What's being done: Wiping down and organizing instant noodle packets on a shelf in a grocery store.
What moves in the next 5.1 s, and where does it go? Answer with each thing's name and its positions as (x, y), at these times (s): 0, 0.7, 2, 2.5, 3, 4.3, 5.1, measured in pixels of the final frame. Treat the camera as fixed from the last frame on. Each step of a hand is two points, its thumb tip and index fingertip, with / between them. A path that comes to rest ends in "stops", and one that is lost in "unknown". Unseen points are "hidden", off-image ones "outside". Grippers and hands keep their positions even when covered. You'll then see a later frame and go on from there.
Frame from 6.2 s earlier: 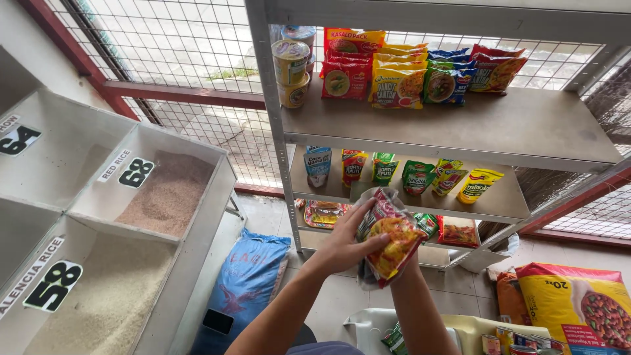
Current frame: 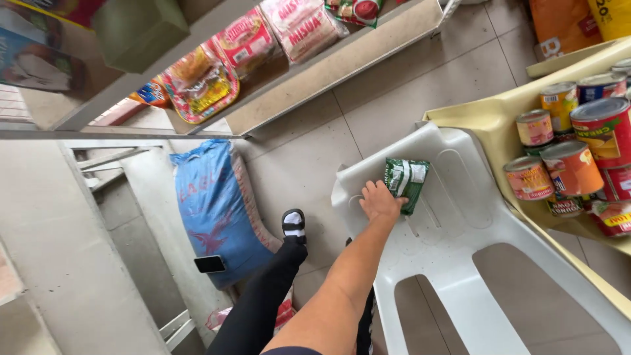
dark green noodle packet: (405, 183) (264, 210) outside outside outside hidden outside
left hand: (406, 202)/(383, 188) (264, 226)/(263, 206) outside outside outside unknown
right hand: (318, 345)/(321, 344) (342, 303)/(329, 311) unknown

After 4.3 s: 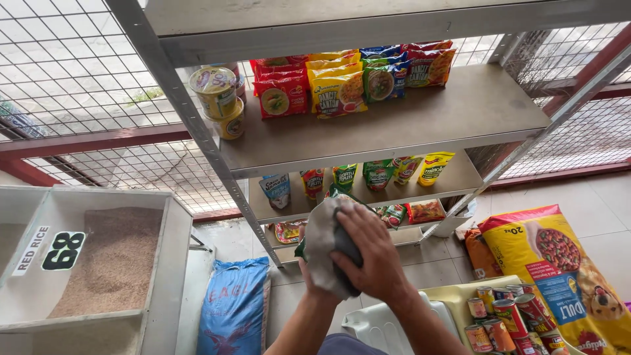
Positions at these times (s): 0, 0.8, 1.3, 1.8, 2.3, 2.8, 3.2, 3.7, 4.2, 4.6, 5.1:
grey cleaning cloth: (329, 247) (315, 285) (301, 293) (306, 265) (302, 268) (257, 285) (243, 286) (270, 272) (295, 253) (310, 243) (303, 257)
dark green noodle packet: (304, 247) (329, 229) (312, 230) (281, 271) (277, 267) (301, 215) (291, 217) (279, 238) (277, 252) (286, 243) (340, 200)
left hand: (296, 238)/(337, 217) (298, 272)/(317, 247) (279, 272)/(302, 248) (287, 269)/(308, 244) (265, 268)/(302, 238) (265, 244)/(296, 225) (246, 235)/(277, 224) (259, 240)/(297, 229) (269, 231)/(314, 223) (278, 225)/(320, 214) (288, 216)/(325, 205)
right hand: (333, 255)/(343, 212) (319, 299)/(314, 254) (308, 306)/(299, 263) (312, 269)/(312, 227) (309, 272)/(316, 227) (265, 296)/(263, 249) (249, 300)/(249, 253) (273, 282)/(283, 238) (300, 257)/(313, 217) (314, 248)/(323, 207) (309, 270)/(308, 227)

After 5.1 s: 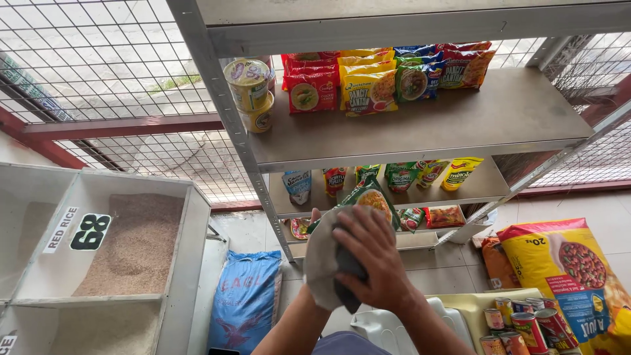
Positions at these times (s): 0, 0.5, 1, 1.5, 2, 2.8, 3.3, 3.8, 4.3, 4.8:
grey cleaning cloth: (330, 258) (340, 240) (327, 238) (304, 251) (313, 224) (301, 228) (284, 262) (284, 254) (306, 231) (304, 235)
dark green noodle packet: (367, 202) (314, 229) (348, 189) (325, 195) (288, 239) (280, 243) (322, 197) (313, 192) (284, 246) (281, 249)
left hand: (312, 215)/(351, 206) (309, 212)/(346, 202) (288, 223)/(330, 201) (274, 214)/(318, 199) (272, 219)/(311, 202) (267, 219)/(302, 203) (270, 219)/(301, 204) (260, 217)/(296, 201) (264, 220)/(309, 203) (266, 222)/(308, 204)
right hand: (335, 272)/(337, 229) (345, 247)/(350, 205) (331, 250)/(332, 208) (312, 263)/(308, 221) (318, 225)/(320, 189) (307, 230)/(310, 191) (291, 274)/(284, 230) (292, 260)/(285, 219) (308, 236)/(312, 193) (308, 236)/(310, 196)

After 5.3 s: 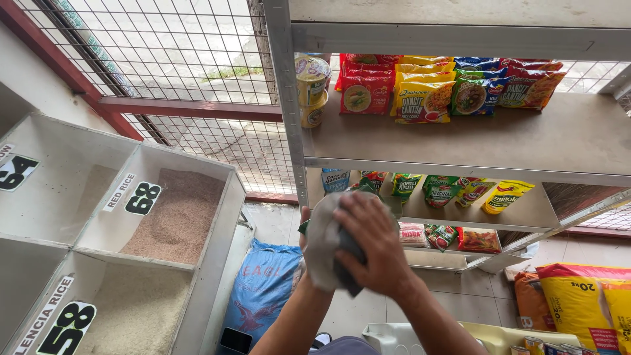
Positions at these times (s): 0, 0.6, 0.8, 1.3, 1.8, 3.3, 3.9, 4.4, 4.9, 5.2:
grey cleaning cloth: (332, 243) (331, 251) (336, 237) (317, 255) (321, 254) (353, 226) (345, 231) (318, 252) (325, 259) (315, 267)
dark green noodle packet: (361, 189) (359, 197) (309, 229) (363, 200) (349, 198) (327, 251) (318, 248) (357, 202) (346, 205) (347, 206)
left hand: (302, 212)/(344, 200) (301, 214)/(339, 209) (306, 213)/(344, 203) (304, 219)/(337, 206) (293, 208)/(333, 199) (314, 219)/(350, 210) (307, 213)/(346, 207) (303, 212)/(338, 202) (296, 207)/(337, 195) (301, 213)/(339, 211)
right hand: (336, 252)/(338, 210) (338, 262)/(334, 224) (341, 243)/(345, 203) (320, 271)/(318, 227) (327, 269)/(321, 229) (355, 233)/(363, 196) (347, 242)/(354, 207) (321, 271)/(315, 241) (333, 272)/(324, 251) (321, 283)/(313, 259)

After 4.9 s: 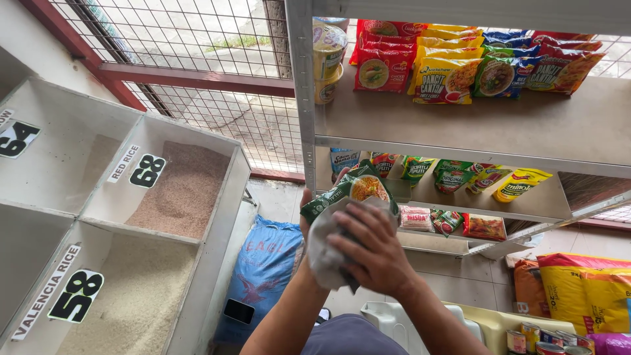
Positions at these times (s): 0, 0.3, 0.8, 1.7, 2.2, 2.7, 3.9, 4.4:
grey cleaning cloth: (333, 245) (322, 253) (318, 241) (347, 239) (368, 243) (331, 286) (393, 253) (404, 242)
dark green noodle packet: (357, 190) (358, 192) (353, 190) (378, 185) (342, 260) (356, 210) (360, 273) (384, 254)
left hand: (304, 190)/(348, 180) (309, 196)/(349, 196) (304, 195)/(340, 193) (332, 223)/(355, 204) (323, 231)/(359, 218) (306, 244)/(334, 224) (342, 239)/(383, 227) (358, 240)/(388, 214)
right hand: (340, 259)/(332, 237) (328, 269)/(321, 245) (324, 261)/(316, 234) (349, 247)/(355, 211) (368, 247)/(375, 210) (331, 298)/(331, 252) (392, 251)/(399, 217) (410, 239)/(408, 208)

